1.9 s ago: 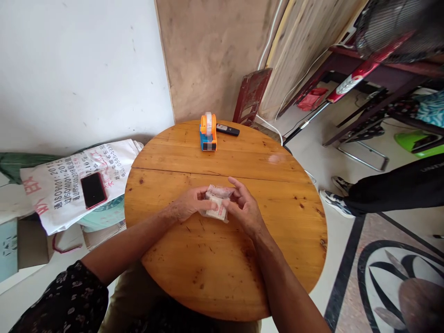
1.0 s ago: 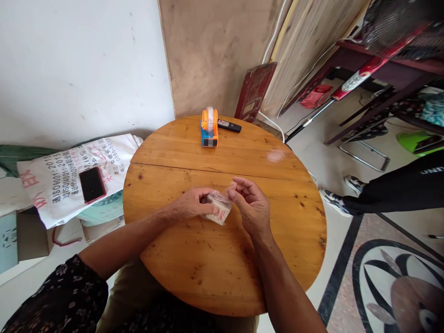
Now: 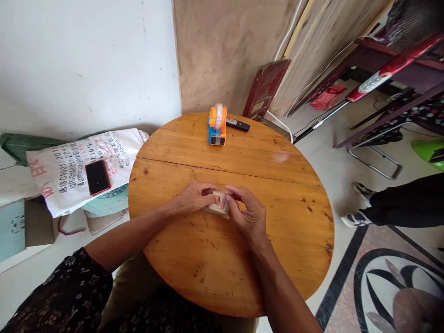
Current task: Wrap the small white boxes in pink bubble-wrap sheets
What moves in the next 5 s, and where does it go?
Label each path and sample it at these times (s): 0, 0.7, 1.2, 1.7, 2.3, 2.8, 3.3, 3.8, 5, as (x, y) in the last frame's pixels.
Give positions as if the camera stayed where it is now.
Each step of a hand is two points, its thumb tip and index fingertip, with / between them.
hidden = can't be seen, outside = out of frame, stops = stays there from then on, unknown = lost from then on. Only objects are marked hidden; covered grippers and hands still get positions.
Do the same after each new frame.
left hand: (219, 199)/(223, 197) (217, 197)/(220, 197) (218, 196)/(220, 194) (218, 197)/(222, 194) (214, 192)/(216, 190) (215, 195)/(219, 185) (216, 196)/(220, 189) (217, 196)/(221, 189) (218, 199)/(221, 195)
right hand: (229, 195)/(223, 188) (224, 202)/(216, 198) (229, 203)/(223, 194) (223, 211)/(221, 187) (225, 210)/(223, 191) (224, 211)/(224, 188) (224, 210)/(222, 190) (224, 202)/(218, 202) (228, 193)/(223, 197)

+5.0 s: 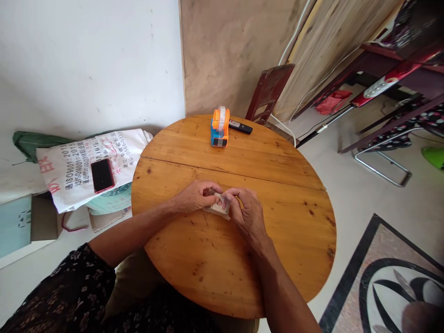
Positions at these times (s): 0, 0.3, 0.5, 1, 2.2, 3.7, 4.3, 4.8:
pink bubble-wrap sheet: (220, 205) (219, 205) (219, 205) (216, 204) (219, 205) (222, 205) (225, 193) (223, 196)
left hand: (218, 200)/(221, 196) (221, 199)/(221, 196) (219, 200)/(221, 196) (218, 200)/(220, 195) (215, 200)/(220, 195) (223, 216)/(229, 183) (225, 215)/(227, 174) (224, 196)/(225, 180)
right hand: (228, 193)/(223, 197) (225, 196)/(220, 195) (225, 196)/(220, 194) (224, 199)/(221, 198) (234, 201)/(231, 197) (238, 192)/(234, 193) (240, 156)/(240, 161) (242, 148)/(241, 152)

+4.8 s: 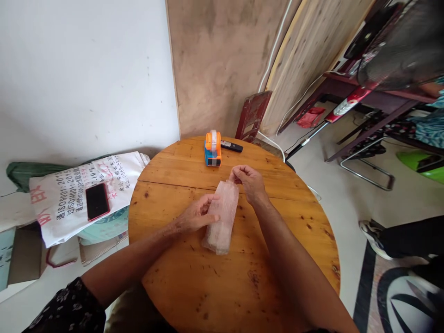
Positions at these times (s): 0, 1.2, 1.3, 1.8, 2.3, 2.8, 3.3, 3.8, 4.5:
pink bubble-wrap sheet: (221, 217) (223, 224) (227, 220) (228, 215) (228, 215) (223, 212) (221, 208) stops
left hand: (222, 218)/(222, 200) (224, 207)/(230, 193) (221, 201)/(226, 191) (212, 193)/(211, 187) (225, 206)/(216, 199) (208, 189)/(204, 189) (204, 184)/(200, 179) (207, 184)/(203, 181) (197, 186)/(198, 178)
right hand: (236, 168)/(235, 172) (232, 194)/(229, 194) (242, 191)/(236, 196) (250, 190)/(243, 194) (238, 197)/(232, 198) (244, 193)/(243, 201) (249, 190)/(250, 190) (252, 191)/(252, 190) (246, 195)/(247, 187)

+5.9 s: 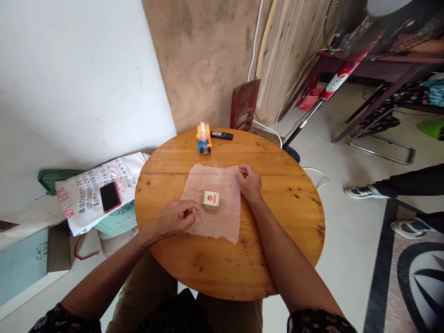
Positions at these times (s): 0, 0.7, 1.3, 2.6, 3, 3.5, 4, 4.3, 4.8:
small white box with red print: (211, 200) (211, 200) (211, 200) (211, 200) (211, 200) (211, 200) (211, 200) (211, 200) (260, 199)
left hand: (192, 215)/(199, 213) (211, 217)/(203, 182) (212, 219)/(206, 183) (212, 218)/(206, 186) (211, 217)/(208, 191) (205, 208)/(205, 188) stops
right hand: (238, 172)/(237, 168) (238, 172)/(237, 167) (243, 169)/(242, 164) (223, 204)/(217, 192) (216, 197)/(215, 185) (216, 195)/(215, 184) (222, 191)/(219, 182) (224, 192)/(219, 182) (250, 197)/(250, 182)

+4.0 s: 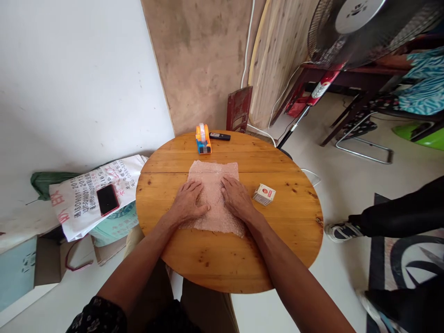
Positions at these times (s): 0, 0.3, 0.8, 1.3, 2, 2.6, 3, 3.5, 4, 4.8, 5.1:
small white box with red print: (264, 194) (264, 194) (262, 192) (229, 189) (213, 196) stops
pink bubble-wrap sheet: (214, 196) (214, 196) (215, 197) (213, 198) (209, 200) (212, 196) (212, 197) (214, 197) (213, 188) stops
left hand: (207, 206)/(204, 186) (207, 207)/(204, 186) (207, 206)/(204, 186) (200, 197)/(203, 185) (197, 195)/(202, 182) (197, 196)/(202, 182) (195, 195)/(200, 181) (201, 226)/(210, 212) (205, 215)/(209, 215) (207, 204)/(208, 205) (211, 193)/(209, 194)
right hand: (223, 189)/(219, 180) (225, 189)/(220, 181) (251, 193)/(250, 178) (234, 196)/(233, 182) (217, 203)/(213, 187) (219, 191)/(225, 173) (219, 183)/(220, 169) (223, 185)/(217, 178) (217, 202)/(215, 194) (217, 199)/(214, 192) (225, 187)/(218, 185)

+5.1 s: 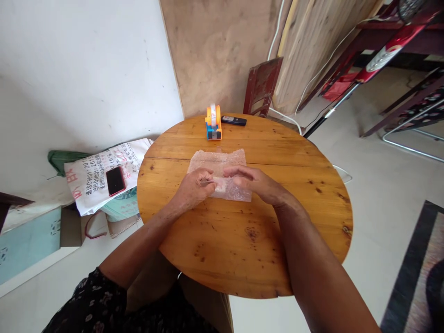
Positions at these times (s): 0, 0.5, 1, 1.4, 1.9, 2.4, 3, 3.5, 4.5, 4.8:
small white box with red print: (219, 185) (219, 190) (219, 195) (220, 196) (220, 196) (219, 196) (214, 196) (214, 197) (212, 195) hidden
pink bubble-wrap sheet: (220, 176) (220, 179) (222, 186) (222, 185) (223, 187) (224, 187) (220, 187) (221, 185) (217, 177) (222, 174)
left hand: (215, 184)/(213, 185) (218, 187)/(214, 188) (215, 191)/(214, 191) (217, 191)/(215, 192) (218, 191)/(217, 192) (218, 191)/(217, 188) (205, 190)/(207, 184) (195, 191)/(195, 186) (211, 191)/(207, 192) (215, 195)/(213, 196)
right hand: (231, 179)/(224, 175) (226, 187)/(233, 188) (228, 192)/(236, 194) (228, 189)/(236, 192) (228, 191)/(237, 193) (231, 186)/(239, 186) (221, 197)/(215, 197) (218, 197)/(209, 189) (213, 201)/(209, 190) (214, 200)/(213, 186)

